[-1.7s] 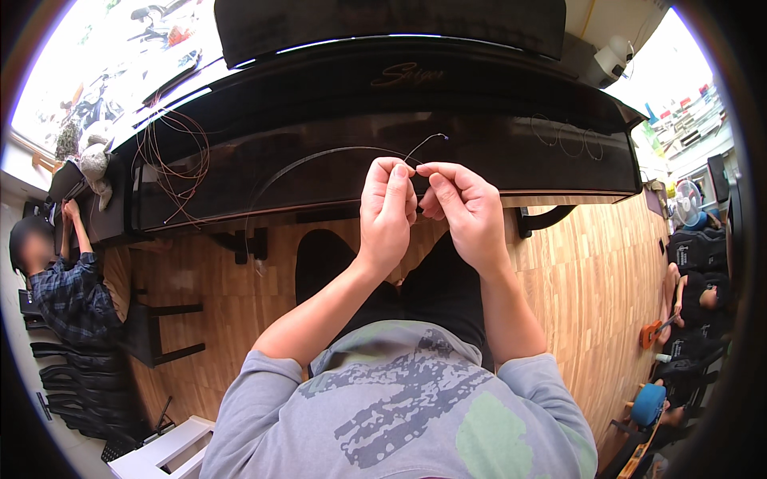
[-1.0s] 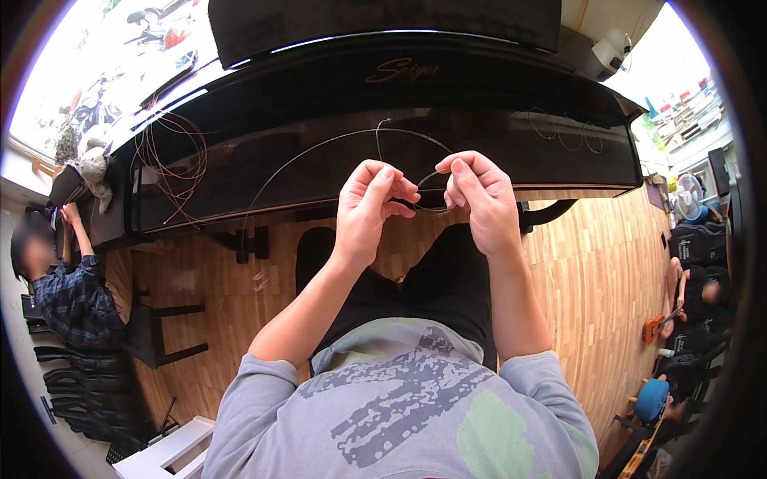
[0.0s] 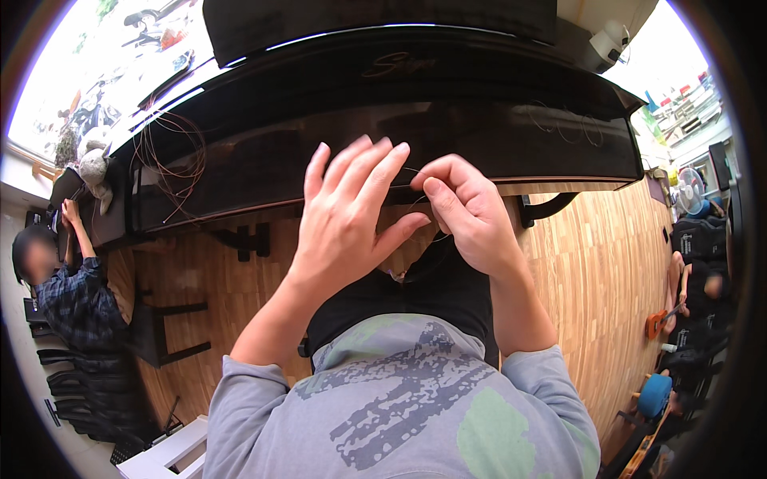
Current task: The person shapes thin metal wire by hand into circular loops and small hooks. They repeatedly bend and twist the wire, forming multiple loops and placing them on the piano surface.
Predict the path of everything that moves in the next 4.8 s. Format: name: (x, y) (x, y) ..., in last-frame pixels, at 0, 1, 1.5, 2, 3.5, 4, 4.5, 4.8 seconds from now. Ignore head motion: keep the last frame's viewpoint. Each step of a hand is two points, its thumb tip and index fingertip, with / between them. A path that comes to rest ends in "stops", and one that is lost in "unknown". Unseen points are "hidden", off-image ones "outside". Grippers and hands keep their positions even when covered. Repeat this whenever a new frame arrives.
left hand: (418, 217)/(404, 150) (391, 176)/(407, 190) (380, 193)/(398, 181) (407, 199)/(422, 193) (370, 176)/(394, 186) (369, 177)/(399, 184) (391, 185)/(391, 171) (394, 191)/(400, 184)
right hand: (431, 181)/(420, 181) (426, 166)/(424, 163) (438, 152)/(431, 157) (468, 153)/(466, 179) (406, 196)/(434, 195) (405, 198)/(433, 198) (395, 215)/(417, 210) (404, 208)/(428, 204)

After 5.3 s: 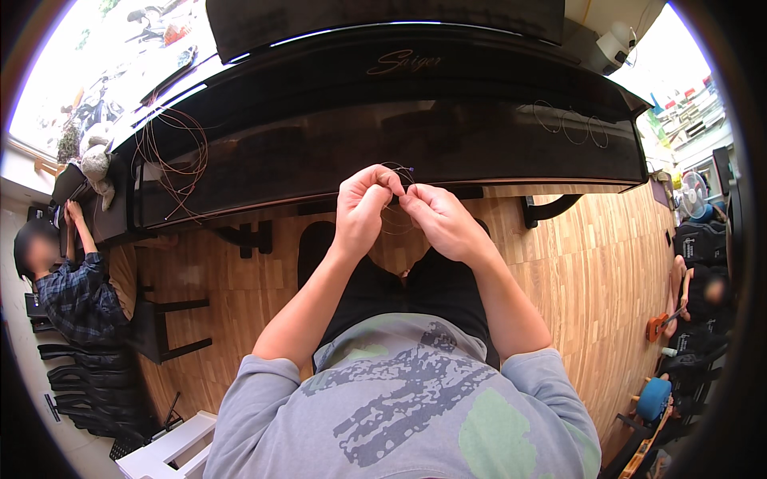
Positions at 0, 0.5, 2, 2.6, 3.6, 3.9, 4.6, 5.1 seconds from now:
thin silver wire with a purple ball end: (403, 180) (409, 186) (443, 250) (459, 198) (393, 184) (391, 223) (353, 113) (339, 150)
left hand: (383, 192)/(396, 193) (400, 184)/(400, 173) (319, 137)/(341, 148) (307, 189)/(330, 192) (365, 166)/(352, 182) (371, 185)/(382, 195) (196, 161)/(213, 152) (285, 155)/(305, 159)
right hand: (403, 198)/(413, 215) (409, 194)/(416, 216) (436, 182)/(425, 189) (466, 164)/(452, 173) (405, 214)/(397, 207) (407, 212)/(399, 204) (452, 170)/(439, 184) (423, 195)/(420, 205)

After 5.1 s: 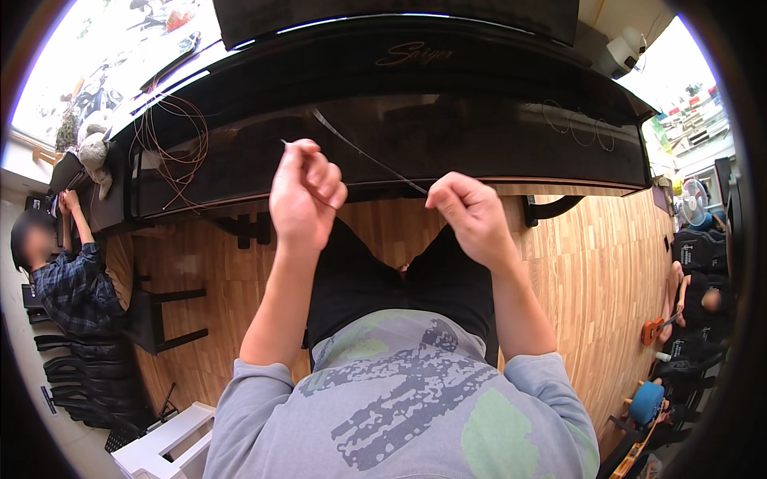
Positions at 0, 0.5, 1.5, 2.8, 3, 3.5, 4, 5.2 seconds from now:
thin silver wire with a purple ball end: (348, 141) (397, 130) (421, 134) (415, 137) (412, 145) (372, 181) (391, 210) (417, 166)
left hand: (290, 145)/(312, 149) (344, 162)/(340, 147) (367, 158)/(381, 144) (324, 134)/(319, 115) (266, 124)/(259, 106) (274, 131)/(264, 110) (323, 133)/(317, 120) (398, 175)/(406, 152)
right hand: (432, 191)/(428, 201) (397, 197)/(411, 202) (382, 220)/(394, 222) (411, 195)/(420, 190) (423, 195)/(441, 200) (445, 187)/(437, 181) (412, 177)/(399, 186) (434, 153)/(423, 162)

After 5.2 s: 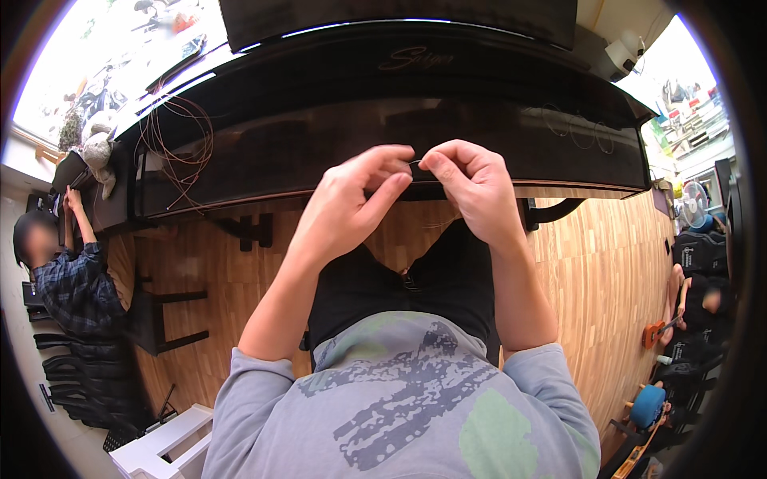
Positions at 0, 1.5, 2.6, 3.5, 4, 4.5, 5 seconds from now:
thin silver wire with a purple ball end: (417, 168) (403, 197) (426, 177) (418, 150) (429, 130) (421, 139) (418, 139)
left hand: (399, 177)/(406, 154) (397, 163)/(405, 171) (371, 185)/(375, 179) (408, 188)/(410, 160) (458, 281)/(465, 269) (399, 172)/(418, 174) (391, 163)/(416, 177)
right hand: (433, 155)/(423, 164) (423, 171)/(419, 173) (460, 147)/(452, 164) (462, 137)/(448, 151) (490, 116)/(472, 126) (469, 127)/(455, 139) (455, 139)/(456, 141)

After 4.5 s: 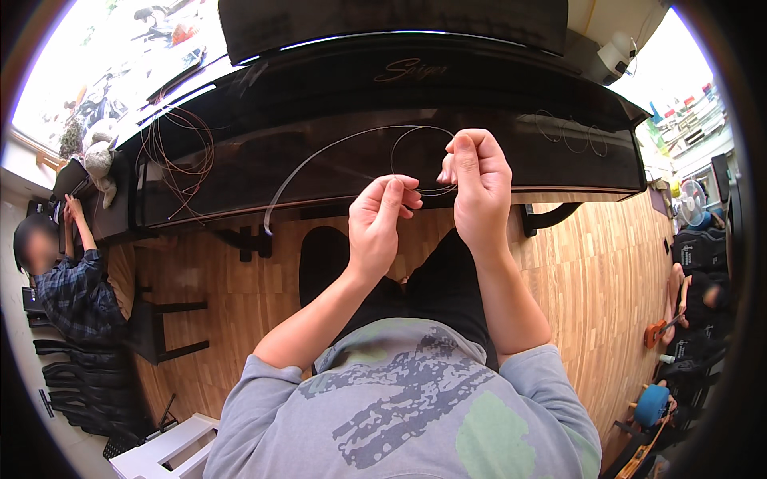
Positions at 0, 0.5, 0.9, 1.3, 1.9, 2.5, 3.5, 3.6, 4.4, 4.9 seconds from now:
thin silver wire with a purple ball end: (417, 150) (414, 150) (411, 146) (412, 156) (409, 176) (408, 182) (407, 174) (406, 173) (419, 170) (415, 166)
left hand: (396, 182)/(415, 183) (388, 173)/(412, 187) (384, 166)/(411, 172) (374, 162)/(381, 184) (378, 146)/(377, 186) (388, 150)/(384, 192) (373, 137)/(384, 174) (370, 136)/(381, 172) (329, 182)/(337, 171) (396, 225)/(381, 144)
right hand: (462, 136)/(450, 148) (450, 149)/(451, 150) (443, 151)/(447, 153) (431, 168)/(437, 171) (425, 174)/(435, 172) (418, 170)/(418, 169) (422, 155)/(409, 157) (418, 158)/(406, 150) (442, 147)/(428, 151) (441, 147)/(426, 149)

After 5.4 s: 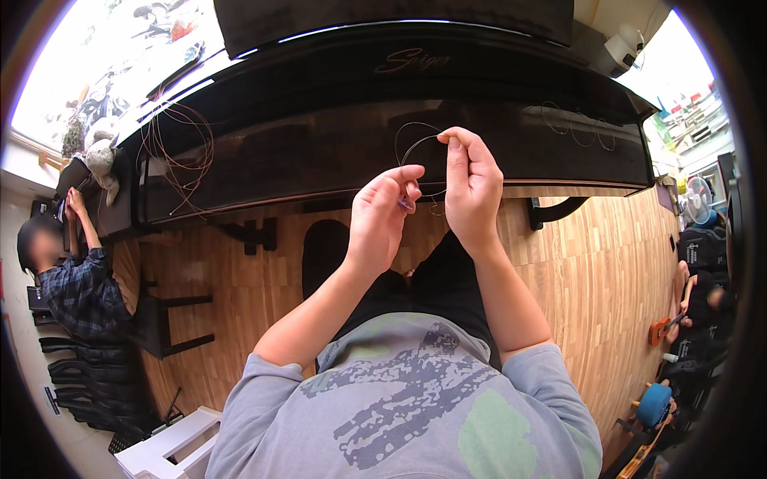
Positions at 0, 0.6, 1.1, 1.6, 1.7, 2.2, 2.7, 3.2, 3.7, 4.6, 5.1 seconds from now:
thin silver wire with a purple ball end: (425, 156) (437, 147) (416, 152) (418, 148) (418, 148) (435, 150) (430, 150) (415, 181) (407, 179) (401, 172) (410, 174)
left hand: (398, 185)/(417, 168) (410, 198)/(394, 157) (400, 174)/(404, 161) (422, 208)/(429, 165) (430, 202)/(429, 164) (415, 207)/(416, 180) (342, 208)/(287, 159) (390, 167)/(403, 181) (364, 145)/(375, 182) (352, 140)/(365, 173) (368, 154)/(401, 163)
right hand: (456, 140)/(446, 134) (470, 128)/(456, 127) (451, 133)/(435, 134) (453, 135)/(437, 137) (453, 135)/(439, 136) (472, 130)/(456, 129) (467, 135)/(453, 133) (439, 154)/(424, 160) (427, 158)/(420, 157) (439, 146)/(422, 155) (438, 140)/(425, 151)

